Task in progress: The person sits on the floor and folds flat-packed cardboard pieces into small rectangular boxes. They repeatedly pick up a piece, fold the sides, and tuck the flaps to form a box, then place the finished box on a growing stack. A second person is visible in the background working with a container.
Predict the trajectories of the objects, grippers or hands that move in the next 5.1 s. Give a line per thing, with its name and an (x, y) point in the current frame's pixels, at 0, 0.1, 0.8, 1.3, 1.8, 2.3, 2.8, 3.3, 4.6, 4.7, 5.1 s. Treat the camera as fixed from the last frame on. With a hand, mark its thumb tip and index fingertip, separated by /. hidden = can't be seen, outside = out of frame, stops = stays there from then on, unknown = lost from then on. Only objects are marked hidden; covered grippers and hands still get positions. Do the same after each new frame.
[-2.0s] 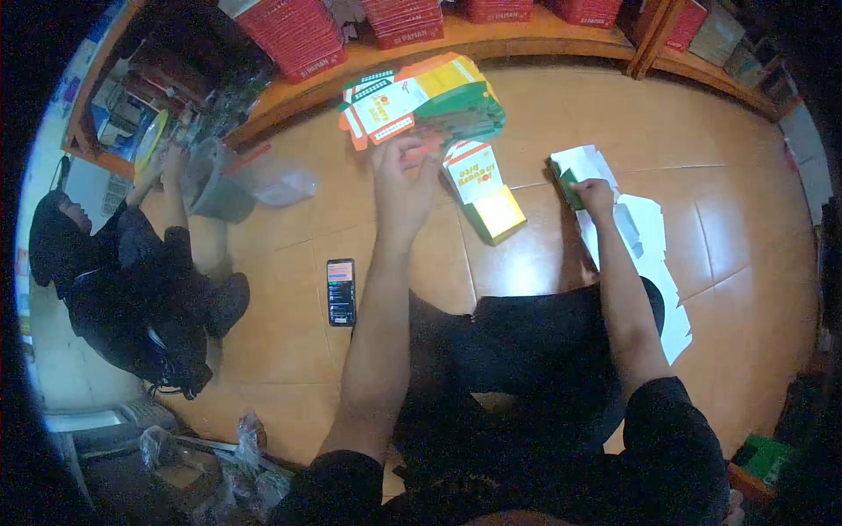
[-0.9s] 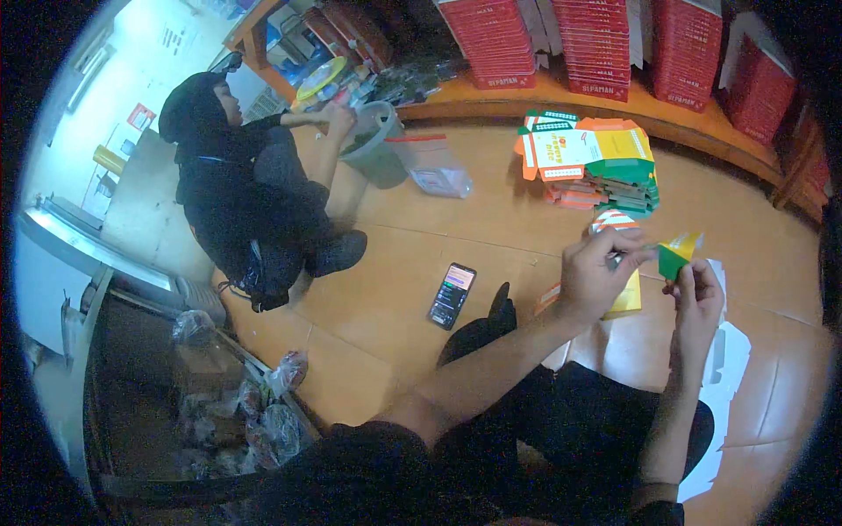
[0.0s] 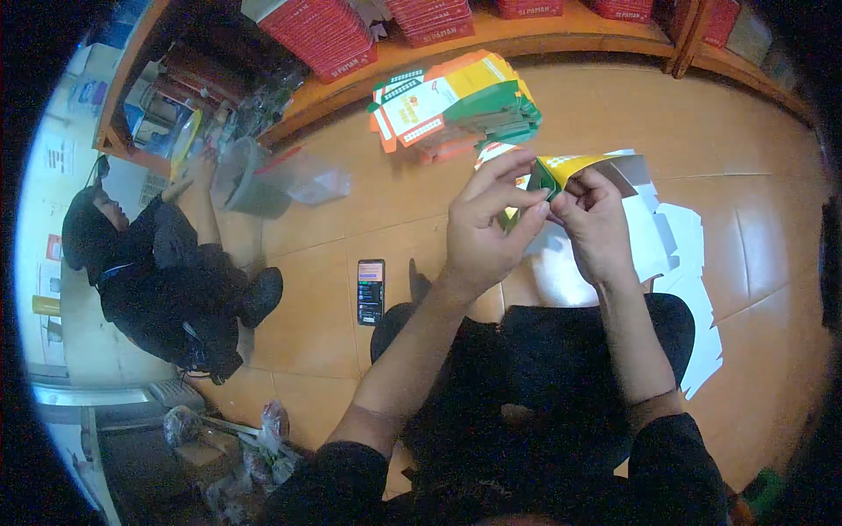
printed cardboard food box: (579, 204) (575, 204) (553, 183) (520, 213) (509, 263) (524, 241) (520, 259) (509, 184) (618, 115) (642, 107) (571, 168)
left hand: (542, 208)/(546, 195) (543, 210)/(546, 195) (533, 195)/(492, 167) (473, 168)/(460, 173) (479, 168)/(475, 161) (482, 165)/(471, 168) (482, 168)/(480, 176) (510, 185)/(507, 180) (563, 270)/(555, 262) (544, 220)/(531, 194) (528, 206)/(533, 177)
right hand: (548, 191)/(547, 179) (552, 191)/(549, 181) (567, 189)/(560, 175) (588, 165)/(582, 160) (520, 217)/(513, 204) (537, 197)/(533, 185) (521, 218)/(518, 202) (531, 196)/(526, 181) (630, 159)/(641, 141) (587, 178)/(606, 151) (563, 188)/(551, 165)

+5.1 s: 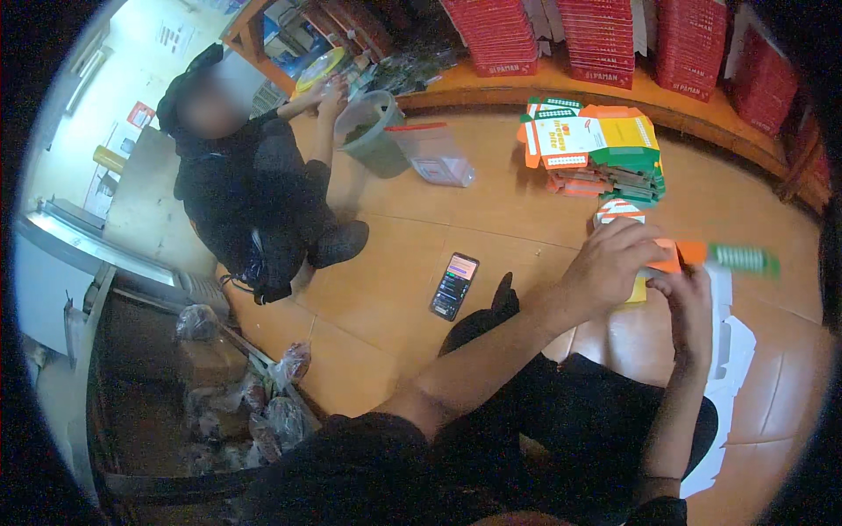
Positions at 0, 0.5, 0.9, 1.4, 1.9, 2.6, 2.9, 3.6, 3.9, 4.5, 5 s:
printed cardboard food box: (691, 255) (699, 278) (697, 299) (699, 294) (692, 271) (623, 240) (603, 232) (587, 251) (577, 260) (636, 277) (643, 253)
left hand: (647, 272)/(662, 250) (659, 258)/(658, 244) (659, 247)/(667, 246) (662, 268)/(663, 256) (642, 241)/(629, 225) (650, 246)/(644, 225) (615, 233)/(606, 216) (627, 247)/(624, 230) (641, 270)/(638, 242) (623, 227)/(614, 216) (635, 242)/(640, 239)
right hand: (677, 269)/(674, 244) (686, 261)/(683, 253) (701, 280)/(681, 260) (683, 278)/(674, 253) (714, 293)/(708, 255) (658, 266)/(666, 259) (643, 269)/(648, 257) (651, 261)/(652, 250) (645, 264)/(652, 249) (641, 267)/(654, 256) (675, 250)/(670, 245)

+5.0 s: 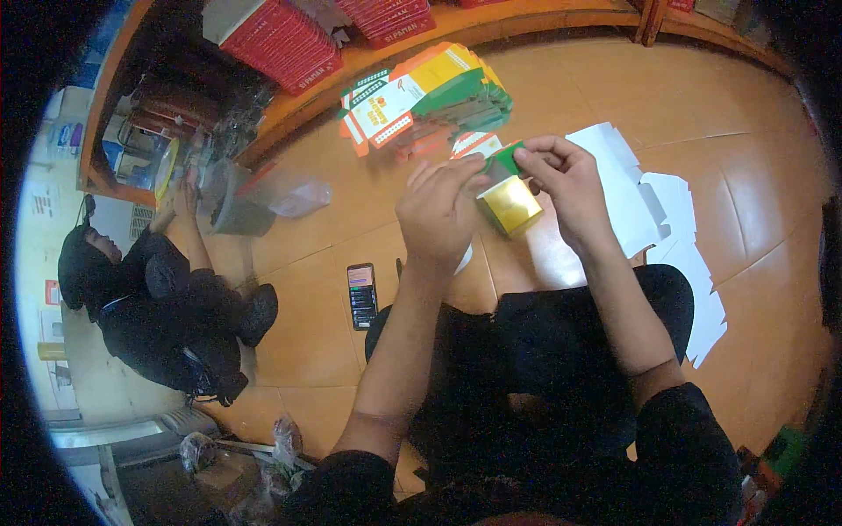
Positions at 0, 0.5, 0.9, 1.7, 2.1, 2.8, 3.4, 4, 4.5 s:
printed cardboard food box: (484, 178) (513, 209) (511, 210) (494, 207) (470, 184) (469, 164) (462, 185) (481, 213) (531, 240)
left hand: (467, 173)/(469, 167) (483, 177)/(485, 163) (494, 181)/(494, 167) (449, 176)/(427, 164) (458, 161)/(455, 154) (485, 179)/(479, 174) (478, 173)/(473, 167) (514, 188)/(513, 179) (473, 182)/(443, 138)
right hand: (519, 154)/(514, 152) (509, 167)/(504, 169) (503, 178)/(499, 164) (537, 139)/(538, 147) (493, 184)/(492, 174) (495, 194)/(496, 180) (502, 189)/(497, 166) (518, 179)/(512, 135) (537, 143)/(519, 128)

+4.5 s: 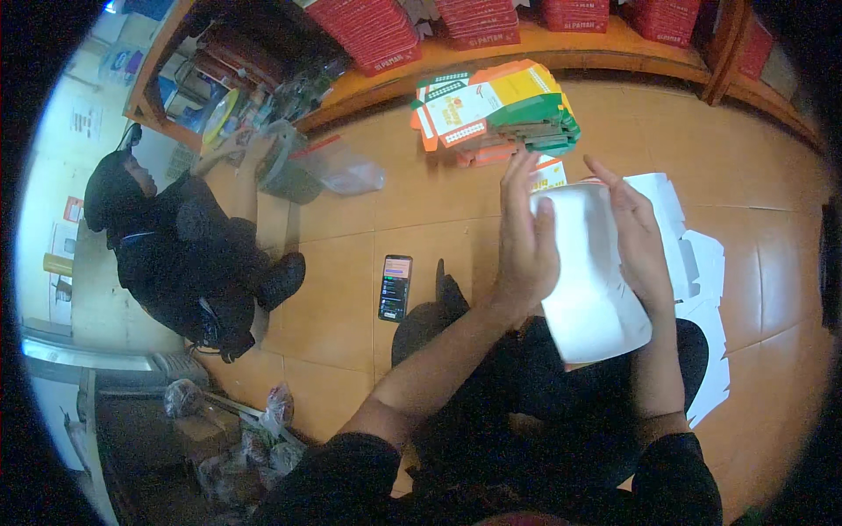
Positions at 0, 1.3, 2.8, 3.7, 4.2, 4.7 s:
printed cardboard food box: (587, 270) (562, 216) (586, 215) (577, 199) (549, 198) (534, 200)
stack of folded boxes: (549, 176) (549, 176) (549, 176) (549, 176) (549, 176) (535, 216)
left hand: (550, 203)/(530, 155) (502, 165)/(505, 180) (588, 259)/(594, 247) (563, 201)/(546, 181) (492, 163)/(464, 148) (501, 172)/(478, 154)
right hand: (610, 181)/(594, 162) (651, 176)/(584, 168) (607, 179)/(607, 166) (560, 224)/(611, 156) (545, 232)/(574, 174) (535, 219)/(558, 186)

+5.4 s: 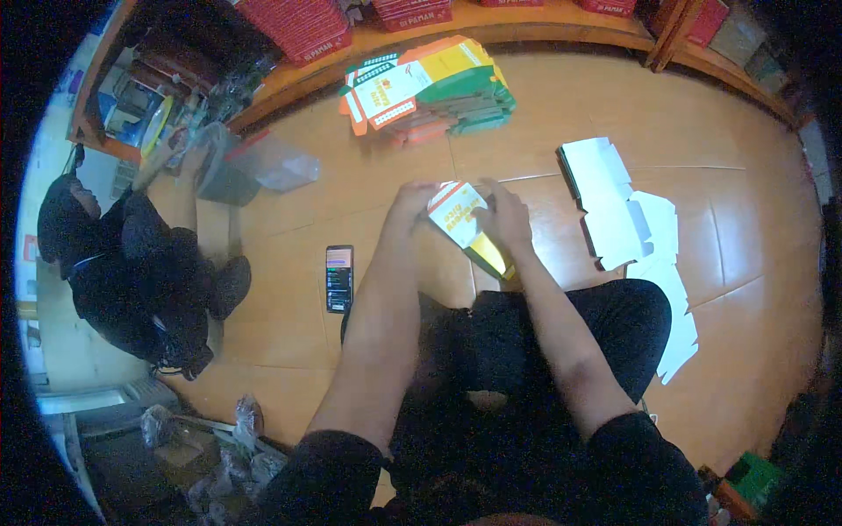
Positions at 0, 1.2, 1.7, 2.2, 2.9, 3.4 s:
printed cardboard food box: (470, 226) (465, 230) (467, 210) (467, 193) stops
stack of folded boxes: (470, 237) (467, 241) (468, 220) (469, 204) stops
flat cardboard box blank: (604, 201) (604, 201) (604, 201) (604, 201) (616, 150) (510, 197)
left hand: (443, 190)/(443, 189) (445, 165)/(436, 158) (373, 130)/(379, 126) (333, 138)/(336, 135) (501, 167)/(487, 152) (508, 150)/(487, 133)
right hand: (480, 216)/(484, 187) (470, 209)/(489, 200) (467, 243)/(478, 207) (534, 194)/(549, 172) (624, 142)/(629, 139) (573, 194)/(592, 146)

